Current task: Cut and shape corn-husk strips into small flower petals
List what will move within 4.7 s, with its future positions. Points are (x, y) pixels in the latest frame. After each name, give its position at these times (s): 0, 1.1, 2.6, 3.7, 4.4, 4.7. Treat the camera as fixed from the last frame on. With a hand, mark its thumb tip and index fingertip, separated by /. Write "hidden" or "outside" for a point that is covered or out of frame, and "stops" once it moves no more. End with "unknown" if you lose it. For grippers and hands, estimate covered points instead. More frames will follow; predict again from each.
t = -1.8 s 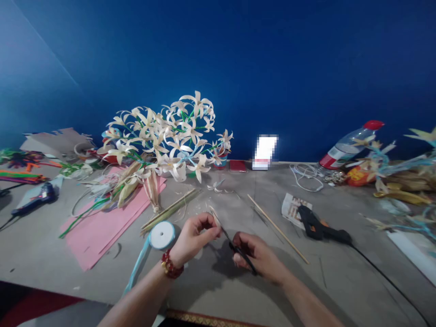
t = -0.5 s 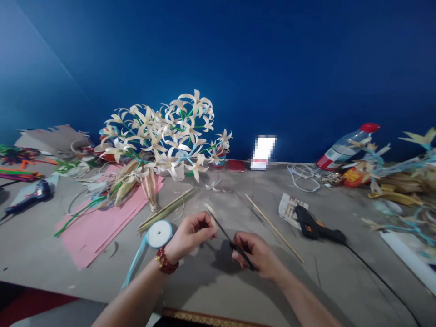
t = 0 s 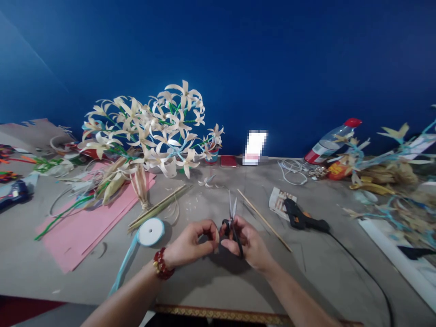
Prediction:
black-handled scissors: (232, 223) (234, 222) (222, 238) stops
small pale corn-husk petal: (219, 243) (222, 234) (200, 214) (202, 214) (205, 217) (205, 218)
left hand: (217, 244)/(215, 246) (220, 232)/(217, 235) (206, 217)/(203, 222) (206, 218)/(205, 222) (210, 220)/(207, 227) (210, 219)/(206, 226)
right hand: (222, 242)/(226, 230) (222, 240)/(229, 228) (219, 254)/(229, 243) (221, 254)/(234, 246) (220, 258)/(236, 247) (220, 258)/(236, 247)

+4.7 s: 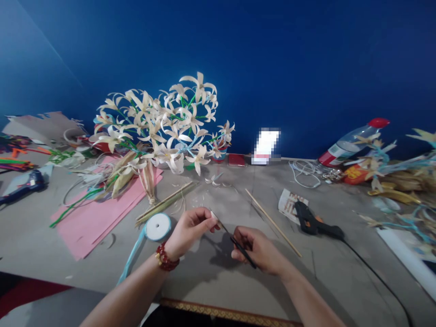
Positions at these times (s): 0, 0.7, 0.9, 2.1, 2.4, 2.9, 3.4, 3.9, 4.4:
black-handled scissors: (232, 238) (233, 239) (232, 238) (242, 224) (239, 226) (253, 223) (245, 225) (246, 224) (228, 239)
small pale corn-husk petal: (213, 216) (213, 217) (213, 217) (228, 241) (229, 243) (234, 239) (227, 239) (226, 229) (210, 214)
left hand: (218, 218)/(214, 225) (218, 219)/(213, 226) (218, 221)/(214, 228) (227, 248)/(224, 253) (226, 252)/(226, 254) (232, 239)/(230, 239) (232, 241)/(226, 243) (232, 234)/(225, 236) (215, 218)/(210, 220)
right hand: (227, 258)/(244, 248) (227, 256)/(244, 248) (227, 258)/(244, 249) (230, 240)/(236, 232) (230, 243)/(236, 233) (235, 237)/(242, 230) (231, 241)/(237, 231) (231, 239)/(238, 232) (226, 252)/(238, 248)

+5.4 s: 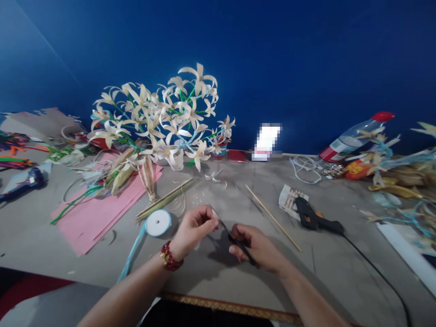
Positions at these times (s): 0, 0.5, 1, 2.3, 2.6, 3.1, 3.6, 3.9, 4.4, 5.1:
black-handled scissors: (231, 237) (232, 238) (231, 239) (233, 235) (231, 235) (232, 237) (233, 236) (234, 237) (234, 237) (238, 221)
right hand: (227, 250)/(241, 246) (226, 252)/(241, 245) (225, 254)/(242, 245) (225, 250)/(241, 244) (224, 251)/(241, 244) (225, 251)/(242, 244) (225, 249)/(244, 245) (225, 253)/(244, 245) (225, 253)/(244, 245) (240, 228)/(244, 229)

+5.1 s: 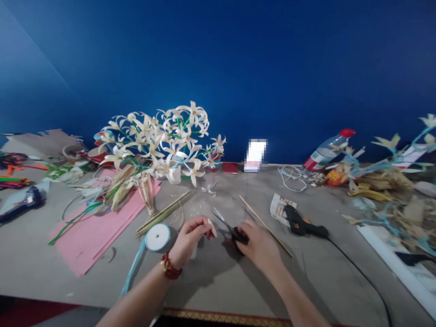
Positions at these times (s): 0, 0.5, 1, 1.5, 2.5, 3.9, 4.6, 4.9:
small pale corn-husk petal: (213, 227) (215, 230) (221, 229) (219, 234) (222, 231) stops
left hand: (212, 224)/(211, 234) (216, 229)/(213, 237) (220, 235)/(220, 235) (216, 233)/(215, 239) (216, 232)/(220, 232) (216, 231)/(217, 237) (216, 232)/(217, 235) (213, 231)/(217, 230)
right hand: (235, 238)/(240, 238) (226, 237)/(218, 234) (224, 229)/(224, 234) (224, 234)/(222, 241) (230, 234)/(227, 238) (224, 232)/(223, 237) (228, 238)/(225, 239) (230, 237)/(226, 238)

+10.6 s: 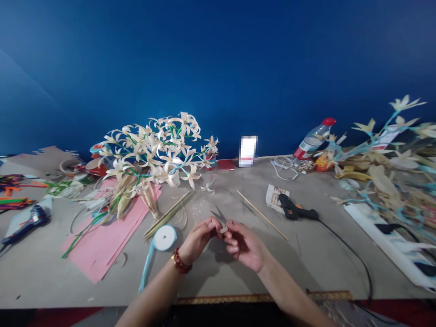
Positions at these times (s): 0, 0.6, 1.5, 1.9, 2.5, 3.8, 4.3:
small pale corn-husk petal: (223, 230) (225, 230) (218, 186) hidden hidden hidden hidden
left hand: (214, 223)/(218, 231) (219, 232)/(217, 233) (220, 229)/(219, 235) (226, 234)/(224, 238) (195, 245)/(198, 249) (125, 251)/(119, 259) (156, 238)/(158, 243)
right hand: (227, 224)/(230, 229) (231, 229)/(234, 232) (224, 186)/(220, 189) (239, 229)/(235, 231) (242, 244)/(238, 239) (246, 243)/(244, 238) (246, 243)/(243, 242)

